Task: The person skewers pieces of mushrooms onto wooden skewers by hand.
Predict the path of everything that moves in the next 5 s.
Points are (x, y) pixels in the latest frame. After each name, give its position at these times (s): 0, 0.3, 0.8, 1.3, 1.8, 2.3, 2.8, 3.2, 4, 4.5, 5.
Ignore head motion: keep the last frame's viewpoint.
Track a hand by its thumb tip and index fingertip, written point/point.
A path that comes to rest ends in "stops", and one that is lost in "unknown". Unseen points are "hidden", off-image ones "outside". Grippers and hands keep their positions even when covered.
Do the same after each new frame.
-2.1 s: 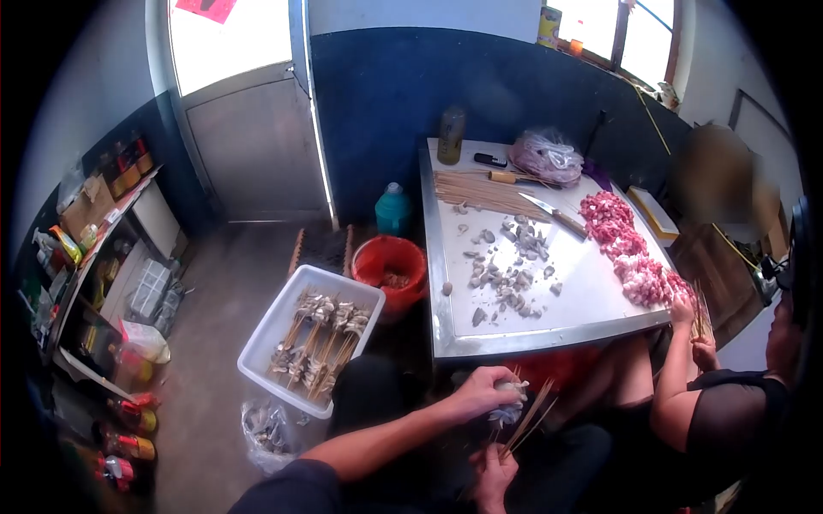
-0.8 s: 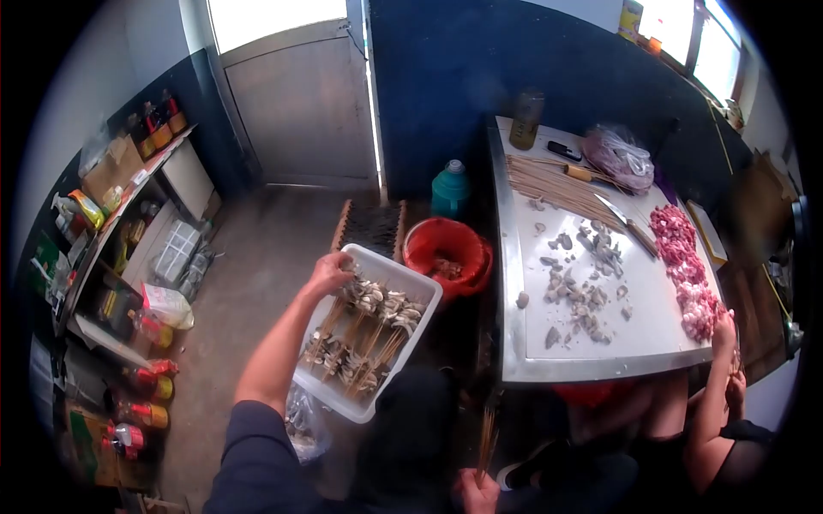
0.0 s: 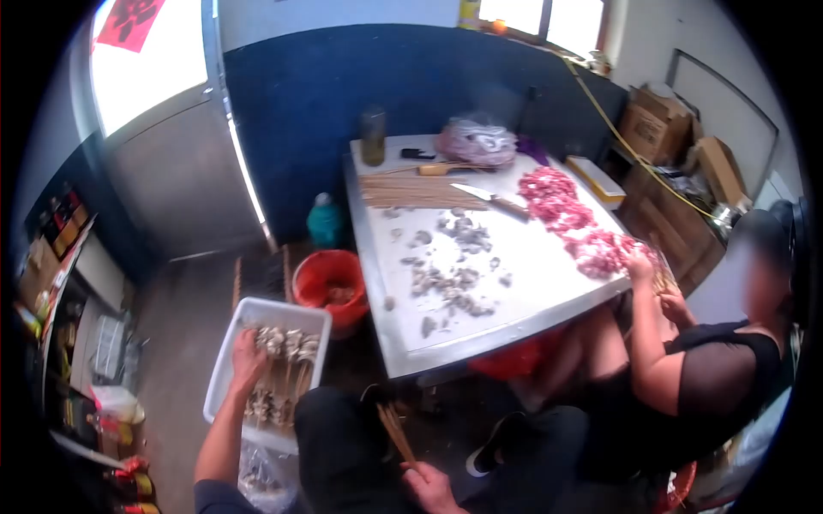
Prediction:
handful of wooden skewers: (404, 447) (423, 438) (517, 347) (517, 353) (515, 357) (508, 364) (501, 366) (513, 364) (500, 369) (505, 370) (512, 367)
grey mushroom piece: hidden hidden hidden (471, 229) (456, 227) (442, 257) (458, 248) (451, 231) (472, 298) (482, 313) (489, 347)
left hand: (262, 348)/(259, 332) (333, 299)/(334, 289) (470, 219)/(471, 210) (468, 229)/(477, 228) (452, 229)/(458, 224) (441, 245)/(444, 243) (453, 252)/(453, 245) (452, 241)/(452, 231) (468, 303)/(469, 291) (479, 319)/(484, 310) (446, 268)/(451, 264)
right hand: (410, 471)/(406, 465) (430, 457)/(421, 457) (507, 370)/(500, 361) (511, 374)/(503, 366) (510, 375)/(500, 373) (495, 383)/(493, 380) (486, 386)/(492, 386) (498, 381)/(498, 387) (486, 384)/(483, 383) (490, 384)/(487, 384) (496, 380)/(493, 381)

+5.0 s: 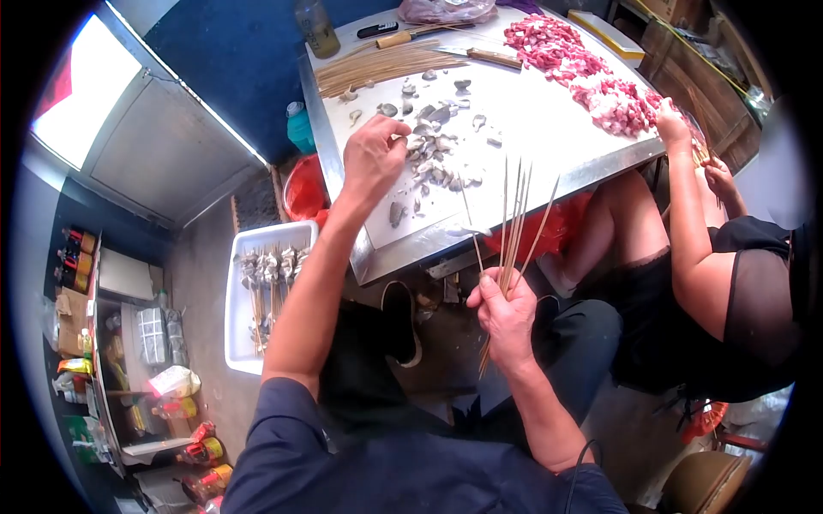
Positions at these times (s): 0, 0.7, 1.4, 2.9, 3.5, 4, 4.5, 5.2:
handful of wooden skewers: (508, 257) (501, 262) (494, 264) (495, 265) (495, 267) (503, 266) (511, 267) (521, 269)
grey mushroom piece: (473, 231) (464, 237) (457, 240) (459, 243) (458, 244) (467, 241) (476, 240) (488, 238)
grey mushroom piece: (410, 140) (411, 150) (432, 176) (451, 233) (449, 236) (460, 233) (469, 232) (481, 230)
grey mushroom piece: hidden hidden hidden (426, 169) (433, 175) (455, 195) (466, 206) (481, 220)
left hand: (402, 141)/(409, 134) (411, 155)/(412, 147) (431, 181)/(427, 172) (423, 172)/(424, 161) (430, 185)/(423, 169) (447, 206)/(453, 195) (492, 126)/(490, 123) (454, 156)/(457, 149)
right hand: (488, 276)/(484, 276) (482, 283)/(478, 284) (474, 286)/(471, 287) (475, 289)/(473, 291) (474, 289)/(471, 290) (482, 286)/(478, 289) unknown

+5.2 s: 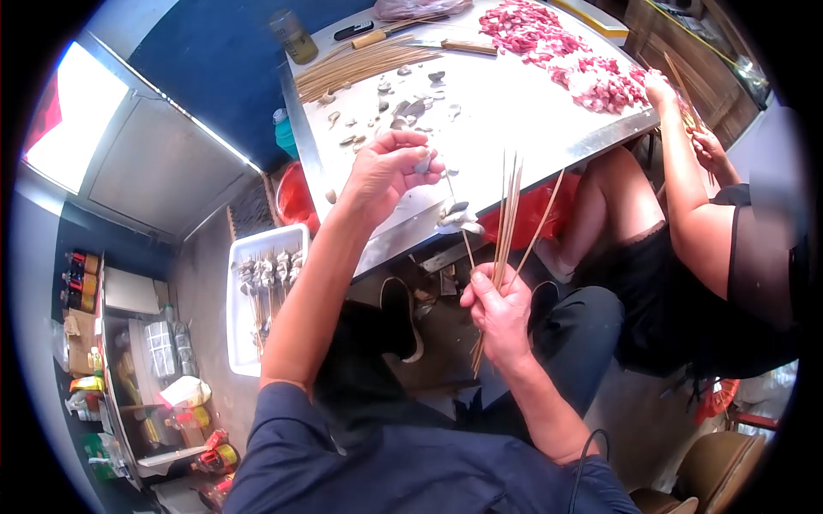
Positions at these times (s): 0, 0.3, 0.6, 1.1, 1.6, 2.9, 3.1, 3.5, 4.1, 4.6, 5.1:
handful of wooden skewers: (502, 254) (490, 254) (485, 255) (503, 257) (514, 253) (489, 261) (484, 260) (487, 260) (492, 260) (499, 258) (501, 255)
grey mushroom piece: (465, 226) (454, 230) (449, 231) (467, 233) (479, 227) (450, 238) (445, 240) (449, 240) (455, 239) (461, 236) (463, 233)
grey mushroom piece: (458, 218) (445, 222) (440, 224) (458, 225) hidden hidden hidden hidden hidden hidden hidden
grey mushroom piece: (457, 208) (442, 212) (439, 214) (459, 216) hidden hidden hidden hidden hidden hidden hidden
grey mushroom piece: (423, 163) (418, 171) (419, 172) (454, 210) (469, 208) (438, 221) (432, 223) (435, 223) (442, 222) hidden hidden
grey mushroom piece: hidden hidden hidden hidden hidden (398, 152) (396, 166) (412, 175) (427, 179) (446, 210) (445, 213)
left hand: (424, 147)/(427, 140) (418, 157)/(420, 149) (420, 162)/(419, 154) (457, 200)/(455, 176) (416, 73)/(419, 67) (385, 141)/(395, 135) (392, 150)/(399, 147) (406, 159)/(416, 157) (417, 168)/(431, 168) (439, 207)/(450, 204) (442, 202)/(449, 198)
right hand: (481, 271)/(478, 275) (468, 275)/(466, 279) (466, 275)/(463, 278) (478, 275)/(477, 276) (490, 271)/(486, 274) (467, 283)/(466, 285) (461, 284)/(460, 286) unknown

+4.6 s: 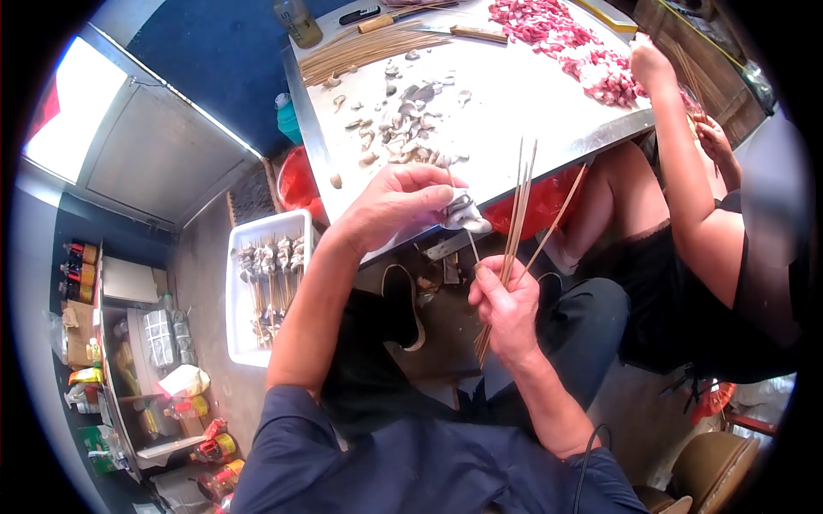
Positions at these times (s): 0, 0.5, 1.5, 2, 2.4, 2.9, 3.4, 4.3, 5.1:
handful of wooden skewers: (511, 248) (512, 245) (494, 215) (494, 213) (491, 211) (491, 211) (502, 209) (498, 213) (491, 213)
grey mushroom piece: (472, 225) (474, 221) (453, 192) (455, 194) (451, 195) (450, 194) (460, 194) (459, 199) (452, 201)
grey mushroom piece: (458, 197) (457, 201) (439, 174) (440, 175) (436, 175) (435, 177) hidden hidden hidden
grey mushroom piece: hidden hidden (396, 133) (413, 136) (407, 131) (410, 132) (433, 161) (442, 177) (436, 178)
grey mushroom piece: hidden hidden hidden hidden hidden hidden hidden (397, 129) (416, 137)
left hand: (451, 194)/(462, 191) (454, 188)/(461, 185) (401, 131)/(405, 122) (420, 135)/(419, 127) (407, 130)/(408, 123) (407, 134)/(405, 129) (426, 152)/(422, 152) (398, 127)/(396, 121) (410, 129)/(405, 132)
right hand: (483, 268)/(481, 269) (483, 262)/(479, 256) (469, 233)/(462, 232) (472, 232)/(464, 231) (467, 235)/(459, 233) (467, 233)/(459, 231) (475, 231)/(468, 227) (473, 232)/(466, 233) (469, 235)/(461, 235)

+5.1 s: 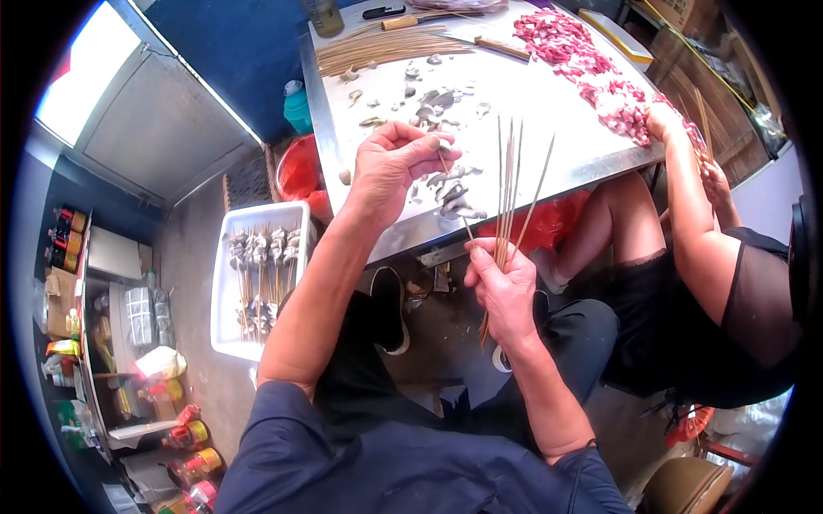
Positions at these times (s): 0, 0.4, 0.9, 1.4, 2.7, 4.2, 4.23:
handful of wooden skewers: (503, 229) (513, 229) (521, 228) (513, 228) (505, 229) (534, 225) (535, 224)
grey mushroom piece: (465, 212) (477, 212) (484, 207) (476, 209) (468, 216) (502, 225) (503, 224)
grey mushroom piece: (438, 144) (466, 172) (463, 169) (458, 171) (451, 188) hidden hidden
grey mushroom piece: hidden hidden hidden hidden (429, 150) (488, 192) (489, 191)
left hand: (434, 135)/(428, 137) (457, 161)/(452, 166) (452, 155)/(462, 151) (452, 156)/(449, 151) (423, 136)/(430, 137) (466, 121)/(466, 120) (467, 115)/(466, 113)
right hand: (479, 248)/(471, 247) (486, 246)/(477, 245) (493, 243)/(485, 242) (487, 245)/(479, 244) (481, 251)/(473, 251) (504, 236)/(500, 239) (506, 236)/(502, 239)

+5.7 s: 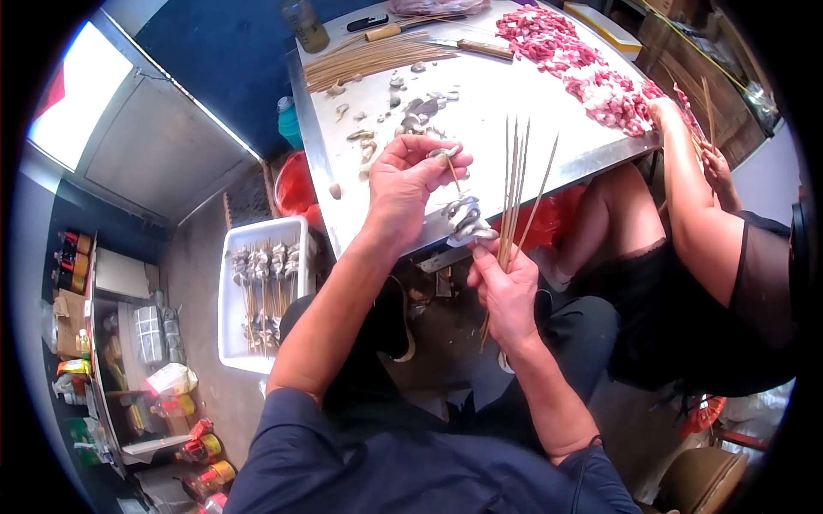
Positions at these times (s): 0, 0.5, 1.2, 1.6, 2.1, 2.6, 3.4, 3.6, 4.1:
grey mushroom piece: (442, 153) (456, 166) (457, 206) (465, 204) hidden hidden hidden hidden hidden
grey mushroom piece: hidden hidden (440, 153) (460, 162) (468, 196) (468, 197) (459, 200) (455, 201) hidden
grey mushroom piece: hidden hidden hidden hidden hidden hidden (443, 159) (445, 160) (469, 193)
left hand: (444, 152)/(443, 144) (453, 165)/(453, 158) (439, 155)/(436, 145) (446, 169)/(453, 161) (408, 130)/(415, 124) (404, 124)/(410, 121) (427, 155)/(433, 148) (428, 154)/(434, 149) (453, 187)/(457, 183)

